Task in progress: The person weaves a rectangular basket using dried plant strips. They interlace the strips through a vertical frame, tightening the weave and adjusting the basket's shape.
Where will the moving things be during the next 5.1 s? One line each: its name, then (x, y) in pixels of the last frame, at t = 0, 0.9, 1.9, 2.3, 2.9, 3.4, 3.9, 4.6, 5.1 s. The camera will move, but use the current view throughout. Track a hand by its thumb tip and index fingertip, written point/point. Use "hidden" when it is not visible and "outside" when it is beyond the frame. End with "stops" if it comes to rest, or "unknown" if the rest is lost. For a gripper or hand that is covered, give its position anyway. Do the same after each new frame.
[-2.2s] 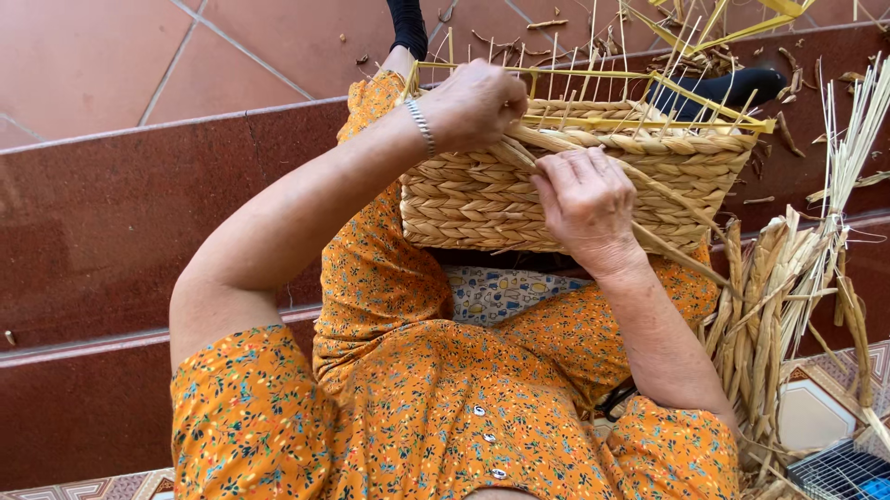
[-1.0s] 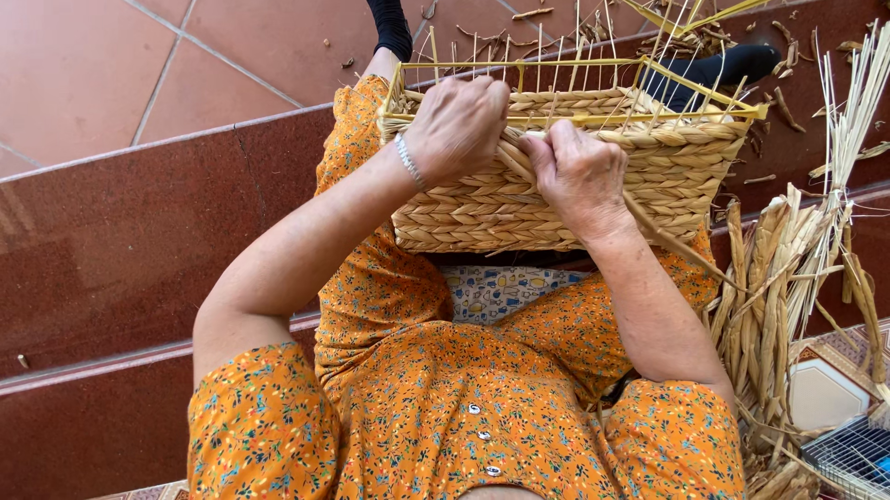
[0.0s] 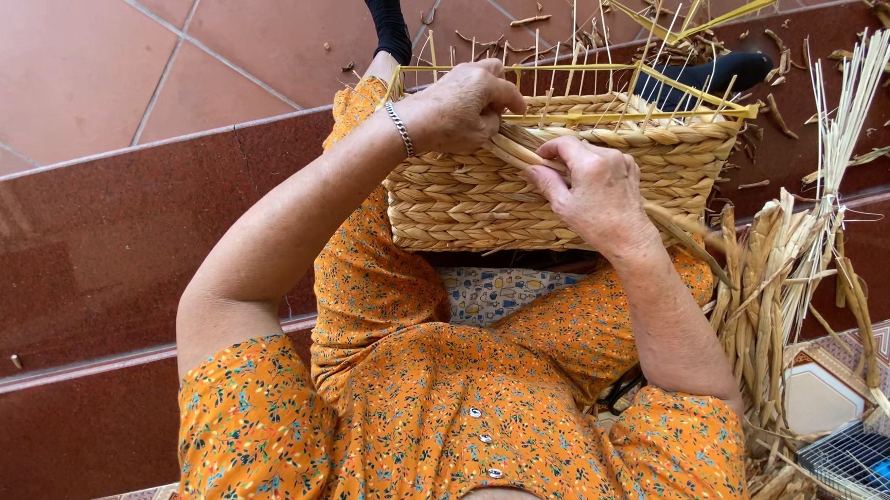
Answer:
dried plant weaving strip: (654, 214) (653, 206) (654, 201) (700, 143) (694, 173) (708, 222) (715, 239) (558, 173) (607, 202)
dried plant weaving strip: (521, 160) (530, 163) (530, 156) (558, 170) (542, 167) (547, 163) (699, 262) (566, 145) (666, 181)
left hand: (491, 109)/(519, 107) (507, 130)/(499, 116) (514, 108)/(512, 100) (524, 154)/(507, 134) (513, 140)/(515, 131) (526, 130)/(526, 108) (526, 152)/(547, 140) (533, 143)/(531, 139) (538, 125)/(524, 128)
right hand: (530, 171)/(546, 153) (527, 126)/(543, 126) (536, 174)/(546, 151) (544, 116)/(556, 108) (535, 124)/(569, 138) (553, 173)/(582, 149) (565, 131)/(579, 131) (565, 137)/(591, 148) (601, 188)/(606, 193)

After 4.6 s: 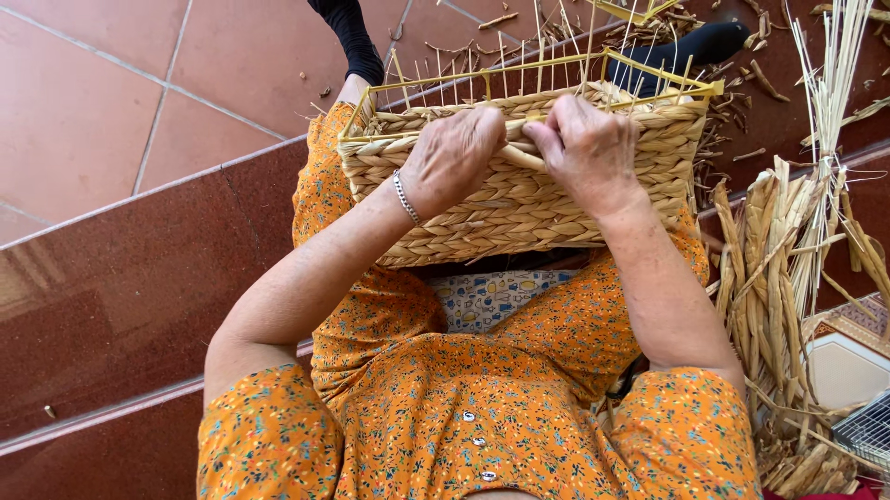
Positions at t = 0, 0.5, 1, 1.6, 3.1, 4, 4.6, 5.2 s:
rectangular woven basket with yellow frame: (523, 167) (522, 161) (505, 156) (503, 154) (489, 162) stops
dried plant weaving strip: (526, 158) (577, 180) (645, 205) (634, 156) (623, 93) (500, 262) (496, 210) (457, 114)
dried plant weaving strip: (528, 131) (633, 151) (649, 142) (646, 145) (597, 242) (606, 255) (608, 259) (612, 261)
left hand: (496, 133)/(492, 129) (499, 115)/(488, 120) (474, 142)/(473, 142) (488, 157)/(477, 161) (469, 173)/(487, 166) (466, 153)/(486, 150) (458, 141)/(482, 120) (440, 111)/(412, 166)
right hand: (527, 123)/(553, 129) (566, 167)/(572, 171) (537, 182)/(533, 160) (507, 168)/(515, 149) (459, 194)/(480, 169) (480, 183)/(489, 181) (470, 197)/(481, 184) (468, 199)/(480, 195)

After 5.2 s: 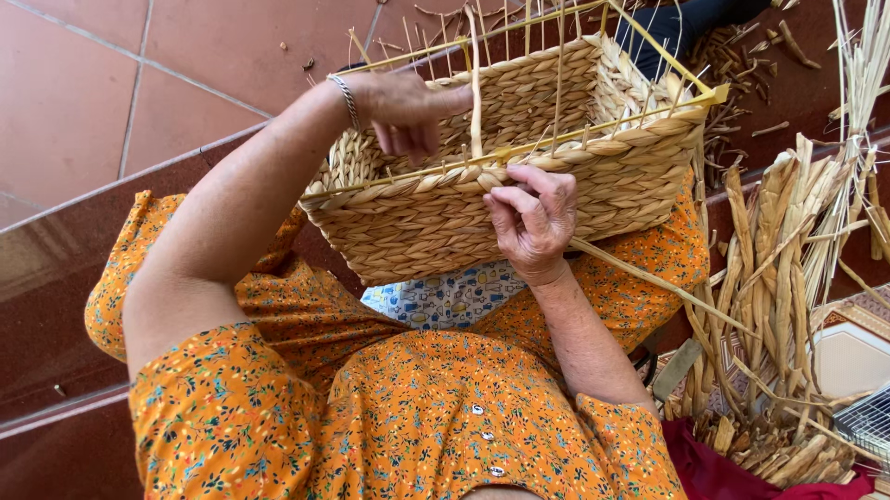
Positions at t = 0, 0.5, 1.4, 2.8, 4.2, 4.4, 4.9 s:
rectangular woven basket with yellow frame: (508, 153) (515, 151) (510, 152) (494, 148) (482, 136) (481, 137) (470, 136)
dried plant weaving strip: (476, 97) (569, 71) (543, 149) (521, 112) (506, 90) (499, 103) (527, 168)
dried plant weaving strip: (633, 269) (545, 244) stops
left hand: (459, 92)/(423, 150) (510, 138)/(518, 133) (498, 154)/(511, 146) (336, 92)/(330, 107) (490, 106)/(496, 79) (494, 113)/(503, 77) (478, 116)/(504, 89)
right hand: (484, 192)/(498, 189) (485, 194)/(494, 187) (553, 142)/(552, 135) (548, 95)/(559, 110) (537, 100)/(536, 95) (510, 124)/(510, 108) (534, 197)/(545, 193)

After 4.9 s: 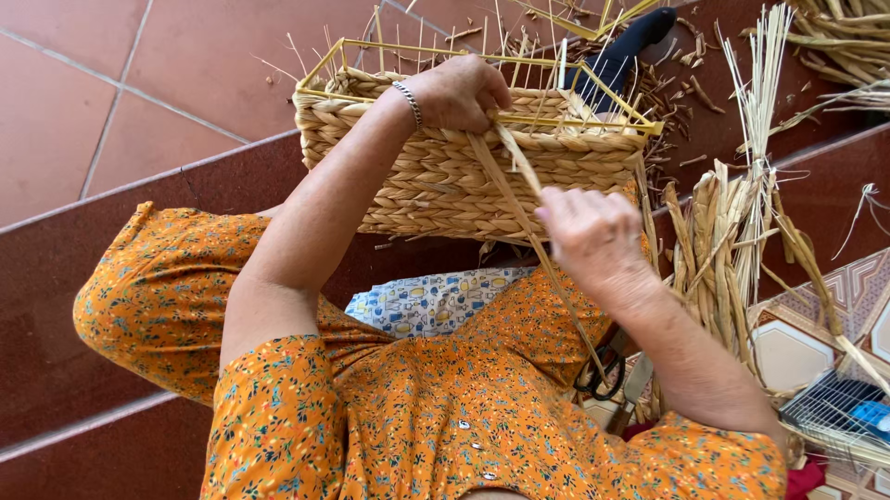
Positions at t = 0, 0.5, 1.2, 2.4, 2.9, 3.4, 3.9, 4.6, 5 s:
rectangular woven basket with yellow frame: (473, 150) (468, 153) (508, 142) (480, 137) (477, 142) (480, 142) (477, 139) (472, 138) (480, 135)
dried plant weaving strip: (531, 178) (502, 185) (550, 187) (607, 188) (621, 199) (533, 127) (541, 119) (675, 159) (703, 182)
dried plant weaving strip: (540, 253) (540, 253) (540, 253) (540, 253) (543, 250) hidden hidden (545, 152) (687, 217)
left hand: (481, 131)/(505, 106) (469, 122)/(493, 103) (515, 110)/(526, 93) (464, 144)/(486, 128) (478, 139)/(491, 118) (497, 126)/(518, 104) (502, 126)/(507, 117) (504, 93)/(517, 75) (503, 143)/(531, 107)
right hand: (539, 205)/(548, 200) (505, 221)/(512, 198) (571, 210)/(565, 204) (562, 134)/(569, 135) (508, 122)/(516, 117) (553, 128)/(558, 112) (526, 123)/(563, 113) (531, 174)/(560, 158) (566, 134)/(576, 119)

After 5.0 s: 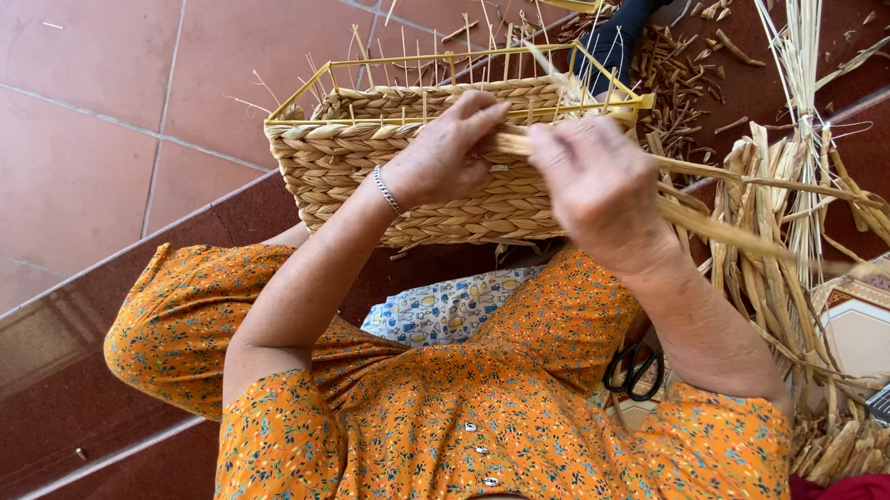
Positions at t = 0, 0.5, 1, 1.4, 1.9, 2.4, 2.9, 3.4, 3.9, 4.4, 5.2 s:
rectangular woven basket with yellow frame: (453, 153) (449, 150) (447, 150) (445, 152) (447, 153) (443, 154) (441, 153) (442, 151) (439, 155) stops
dried plant weaving strip: (688, 168) (579, 183) (524, 159) (654, 173) (711, 162) (723, 126) (702, 174) (698, 211) (706, 210) (556, 132) (664, 169)
dried plant weaving strip: (667, 211) (691, 177) (644, 139) (528, 160) (550, 153) (593, 209) (547, 151) (723, 148) (688, 110) (645, 127) (589, 149)
left hand: (482, 154)/(504, 115) (501, 136)/(496, 121) (500, 116)/(487, 114) (495, 103)/(500, 72) (519, 162)/(511, 135) (498, 147)/(506, 135) (522, 97)/(523, 74) (516, 148)/(543, 122) (537, 137)/(534, 129) (543, 106)/(525, 106) (539, 118)/(562, 101)
right hand: (534, 141)/(540, 126) (538, 140)/(555, 124) (510, 120)/(541, 125) (538, 147)/(566, 141) (541, 121)/(563, 111) (530, 114)/(572, 109) (558, 120)/(584, 125) (578, 126)/(587, 112) (559, 127)/(586, 99) (550, 132)/(582, 137) (595, 157)/(613, 148)

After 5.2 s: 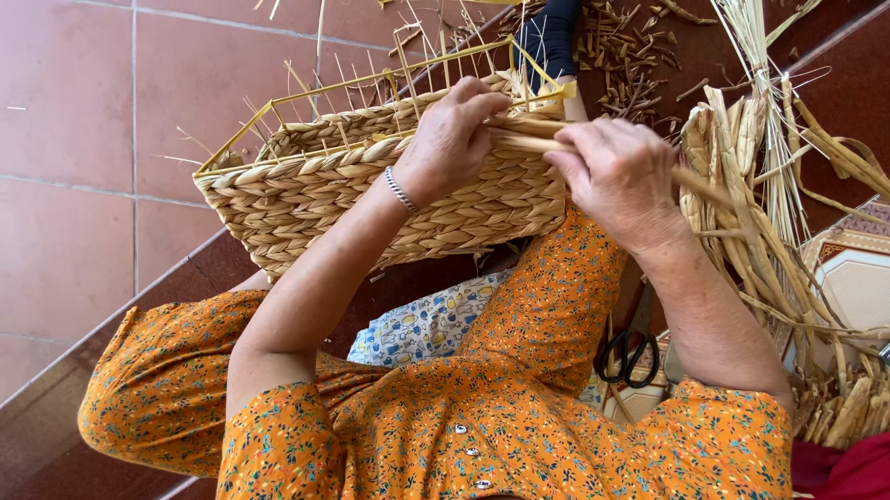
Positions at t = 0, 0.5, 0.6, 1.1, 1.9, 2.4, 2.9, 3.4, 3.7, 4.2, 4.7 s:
rectangular woven basket with yellow frame: (389, 174) (390, 175) (390, 176) (391, 173) (387, 172) (385, 174) (389, 174) (395, 175) (392, 170) (378, 190) (378, 176)
dried plant weaving strip: (612, 150) (665, 123) (665, 125) (658, 124) (631, 159) (633, 154) (665, 171) (694, 169) (546, 135) (588, 173) (592, 174)
dried plant weaving strip: (535, 143) (586, 201) (586, 205) (591, 215) (553, 199) (660, 204) (699, 113) (695, 105) (682, 143) (636, 126) (669, 101)
left hand: (484, 122)/(503, 102) (509, 134)/(505, 90) (512, 136)/(506, 99) (509, 135)/(516, 114) (500, 100)/(489, 101) (494, 104)/(501, 84) (539, 156)/(525, 129) (517, 144)/(519, 138) (521, 116)/(507, 113) (512, 103)/(509, 98) (511, 117)/(507, 112)
right hand: (545, 150)/(560, 138) (544, 92)/(553, 89) (538, 108)/(553, 98) (524, 99)/(550, 96) (530, 126)/(557, 145) (542, 181)/(555, 166) (548, 109)/(570, 106) (533, 111)/(577, 100) (539, 116)/(576, 123) (586, 193)/(612, 177) (586, 140)/(588, 129)

